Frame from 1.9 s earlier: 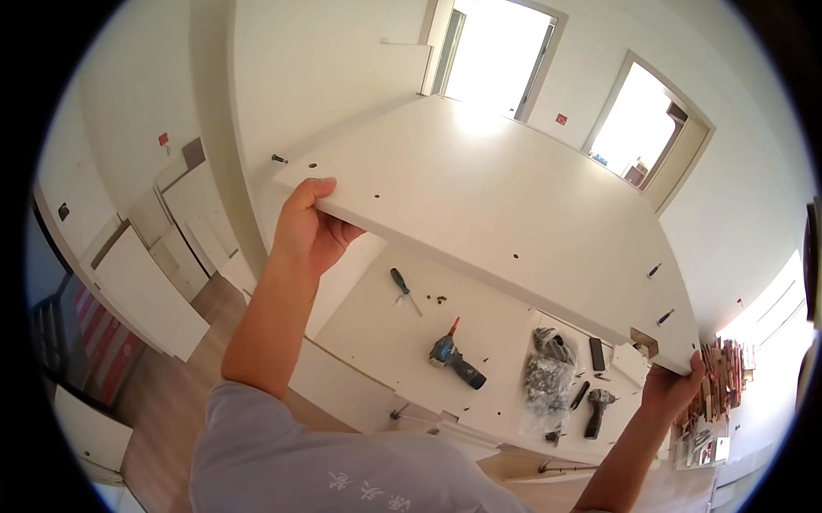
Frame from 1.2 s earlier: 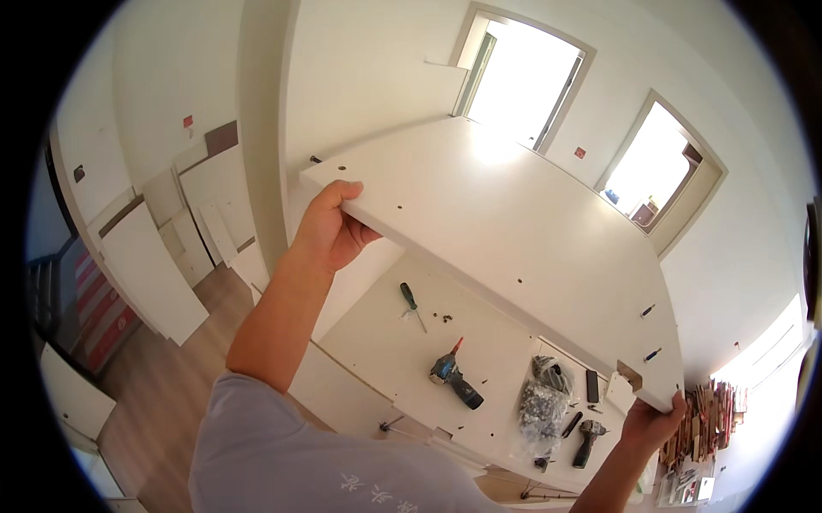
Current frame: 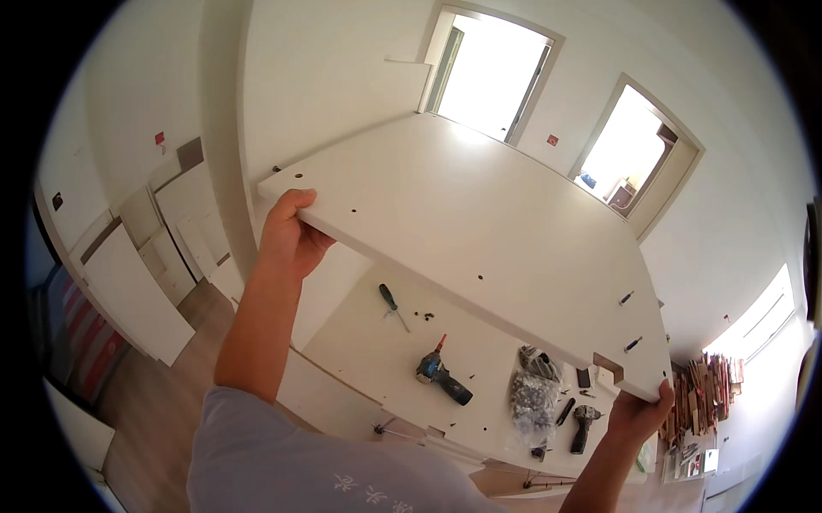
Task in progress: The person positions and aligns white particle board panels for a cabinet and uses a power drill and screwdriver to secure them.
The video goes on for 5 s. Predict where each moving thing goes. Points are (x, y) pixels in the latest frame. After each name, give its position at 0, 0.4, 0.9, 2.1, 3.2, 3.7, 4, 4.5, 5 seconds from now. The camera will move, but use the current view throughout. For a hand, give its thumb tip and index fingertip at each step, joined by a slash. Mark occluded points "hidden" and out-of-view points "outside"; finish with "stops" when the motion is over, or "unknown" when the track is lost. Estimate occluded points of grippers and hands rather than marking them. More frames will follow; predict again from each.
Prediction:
large white notched panel: (473, 224) (467, 220) (483, 226) (600, 271) (487, 223) (453, 214) (451, 219) (485, 225) (577, 257)
left hand: (308, 189)/(327, 186) (304, 189)/(321, 181) (290, 192)/(304, 183) (268, 214)/(266, 174) (282, 199)/(272, 177) (285, 206)/(266, 173) (271, 209)/(256, 173) (263, 199)/(243, 162) (251, 185)/(219, 159)
right hand: (668, 381)/(659, 360) (670, 378)/(663, 356) (664, 378)/(654, 353) (662, 333)/(650, 304) (675, 267)/(661, 248) (651, 248)/(636, 230) (646, 255)/(635, 235) (542, 360)/(540, 350) (473, 503)/(471, 499)

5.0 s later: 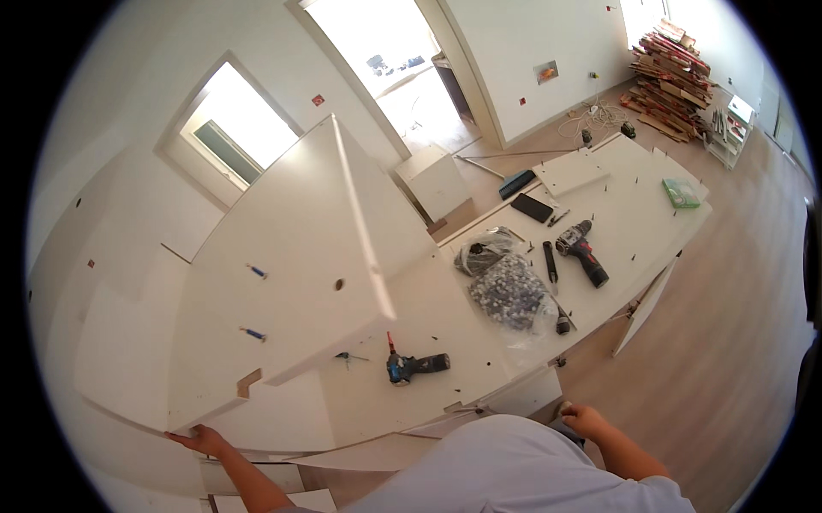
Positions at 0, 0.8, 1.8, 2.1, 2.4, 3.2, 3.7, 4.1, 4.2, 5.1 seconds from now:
green-handled screwdriver: (347, 355) hidden hidden hidden hidden hidden hidden (471, 424) (501, 468) outside
left hand: (186, 422)/(166, 431) (272, 456)/(257, 455) (374, 355)/(374, 355) (383, 342)/(382, 342) (375, 336)/(374, 336) (361, 353)/(365, 358) (372, 359)/(379, 365) (449, 459)/(447, 460) (469, 483)/(465, 480) (406, 499)/(417, 501)
right hand: (564, 418)/(565, 413) (559, 359)/(555, 354) (633, 422)/(635, 418) (622, 491)/(626, 489) (595, 507)/(600, 504) (598, 472)/(601, 467) (599, 477)/(604, 472) (519, 455)/(522, 436) (515, 461)/(518, 440) outside

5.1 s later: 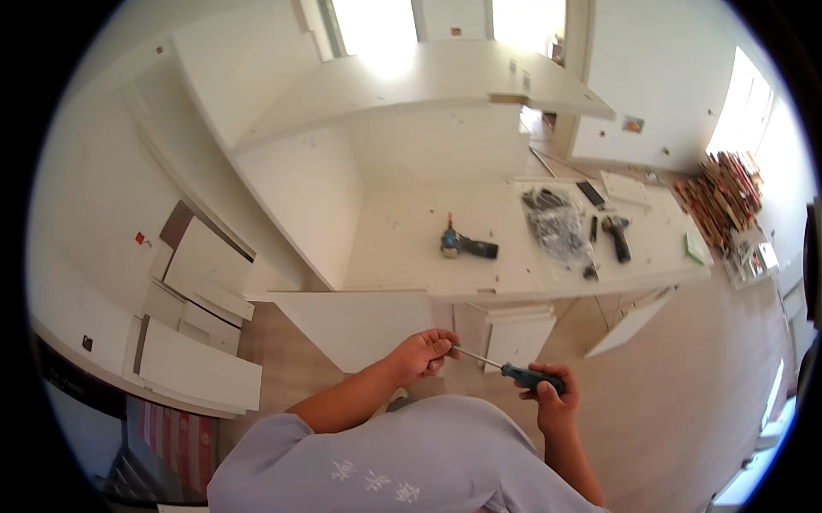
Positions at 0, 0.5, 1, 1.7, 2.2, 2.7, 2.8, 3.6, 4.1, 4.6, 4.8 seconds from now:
green-handled screwdriver: (514, 372) (408, 303) (371, 259) (351, 237) (319, 184) (262, 72) (252, 75) (256, 73) (246, 79) stops
small metal cam lock fasteners: (453, 349) (349, 286) (320, 250) (298, 235) (272, 194) hidden hidden hidden hidden hidden hidden
left hand: (445, 337)/(453, 345) (342, 282)/(352, 289) (312, 244)/(322, 246) (292, 228)/(301, 227) (270, 194)/(277, 186) (268, 134)/(265, 136) (260, 145)/(259, 144) (298, 315)/(303, 320) (282, 255)/(285, 256) (260, 150)/(256, 137) (267, 188)/(272, 183)
right hand: (542, 381)/(545, 369) (436, 310)/(443, 299) (402, 270)/(410, 257) (389, 244)/(399, 232) (346, 196)/(368, 158) (249, 56)/(248, 29) (245, 55)/(246, 32) (241, 57)/(253, 36) (233, 40)/(234, 37) (228, 34)/(231, 42) (232, 30)/(231, 44)

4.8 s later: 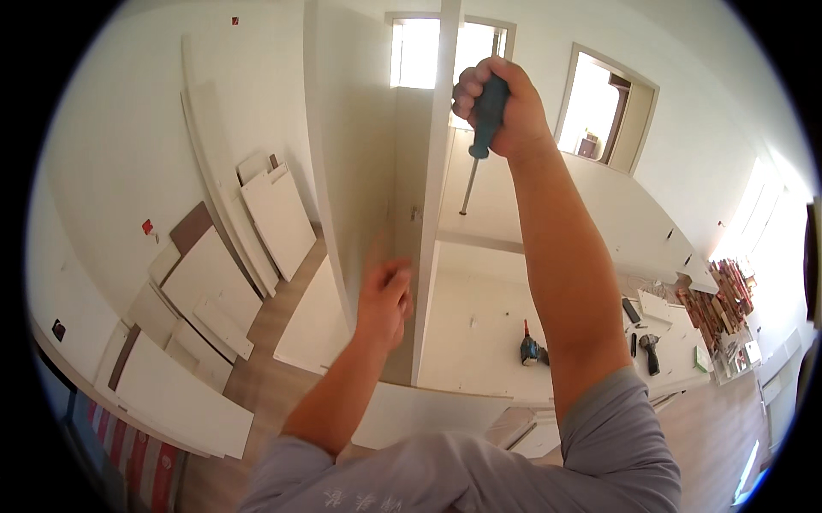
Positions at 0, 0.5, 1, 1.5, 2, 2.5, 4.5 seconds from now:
green-handled screwdriver: (480, 145) (471, 141) (467, 142) (538, 252) (615, 261) (575, 143) hidden
small metal cam lock fasteners: hidden hidden hidden (431, 317) (465, 306) hidden hidden
left hand: (405, 275)/(406, 267) (395, 403)/(399, 396) (400, 381)/(408, 386) (418, 319)/(432, 317) (492, 311)/(487, 287) (528, 214)/(504, 212) (456, 216)/(429, 186)
right hand: (491, 58)/(478, 74) (468, 58)/(463, 74) (470, 58)/(466, 76) (655, 155)/(629, 172) (728, 214)/(709, 211) (604, 120)/(615, 81) (484, 78)/(492, 73)

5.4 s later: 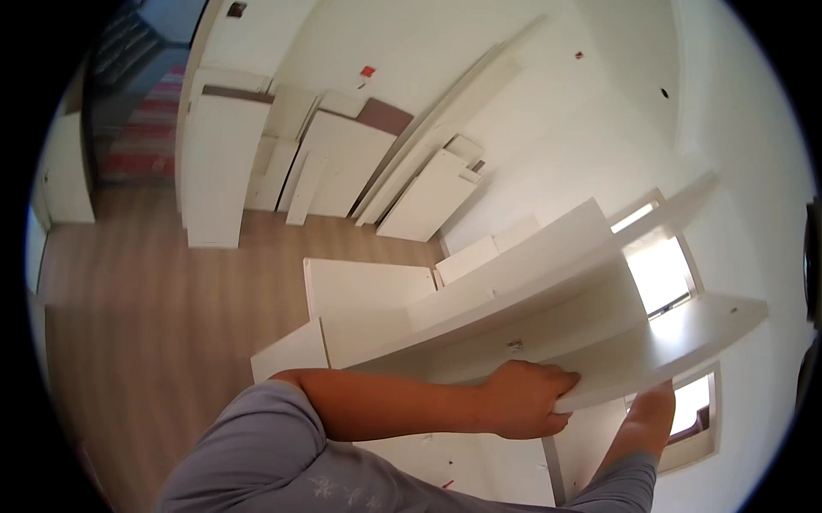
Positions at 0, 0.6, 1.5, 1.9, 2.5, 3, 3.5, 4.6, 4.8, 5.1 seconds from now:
green-handled screwdriver: hidden (665, 498) outside outside outside outside outside hidden hidden hidden
left hand: (561, 415)/(574, 374) (546, 403)/(542, 384) (501, 307)/(490, 287) (322, 402)/(329, 396) outside (308, 498)/(313, 489) (204, 443)/(200, 430) (131, 362)/(132, 361) (133, 326)/(132, 326) (157, 260)/(156, 264)
right hand: (677, 336)/(677, 344) (708, 489)/(711, 479) outside outside outside outside outside (256, 412)/(257, 415) (252, 361)/(254, 362) (269, 271)/(268, 272)

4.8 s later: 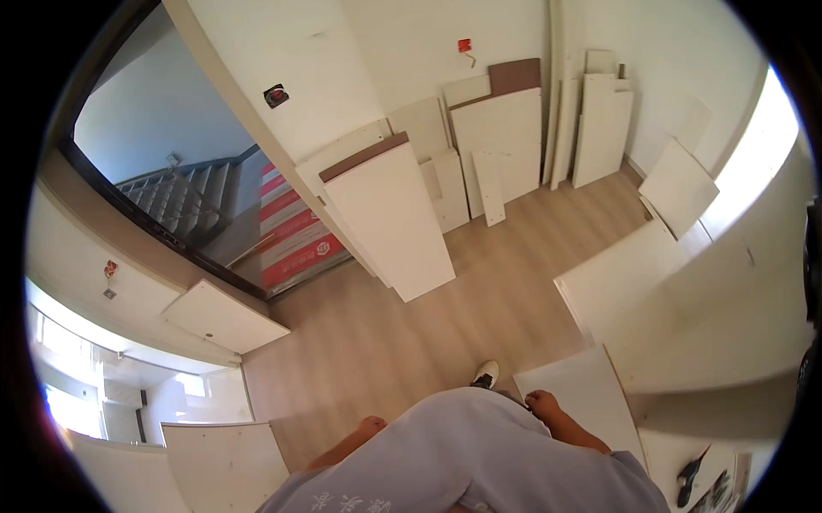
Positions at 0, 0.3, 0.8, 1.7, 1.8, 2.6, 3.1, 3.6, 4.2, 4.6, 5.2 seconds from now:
brown board: (363, 155) (363, 155) (363, 155) (368, 164) (369, 170) (382, 185) (367, 172) (369, 160) hidden hidden hidden
white rectangular board: (392, 221) (392, 221) (392, 221) (398, 228) (395, 234) (389, 249) (383, 235) (388, 224) hidden hidden hidden
left hand: (387, 424)/(385, 422) (388, 357)/(387, 359) (387, 210)/(384, 200) (376, 190)/(372, 170) (376, 197)/(371, 178) (374, 215)/(366, 195) (362, 199)/(358, 178) (377, 185)/(372, 165) (510, 146)/(512, 143) (559, 124)/(561, 124) (588, 100)/(581, 94)
right hand: (526, 399)/(527, 398) (517, 309)/(515, 308) (513, 278)/(516, 280) (544, 238)/(544, 242) (546, 212)/(545, 217) (523, 184)/(522, 188) (552, 234)/(552, 241) (549, 240)/(549, 244) (599, 216)/(599, 221) (607, 209)/(605, 216) (634, 189)/(633, 195)

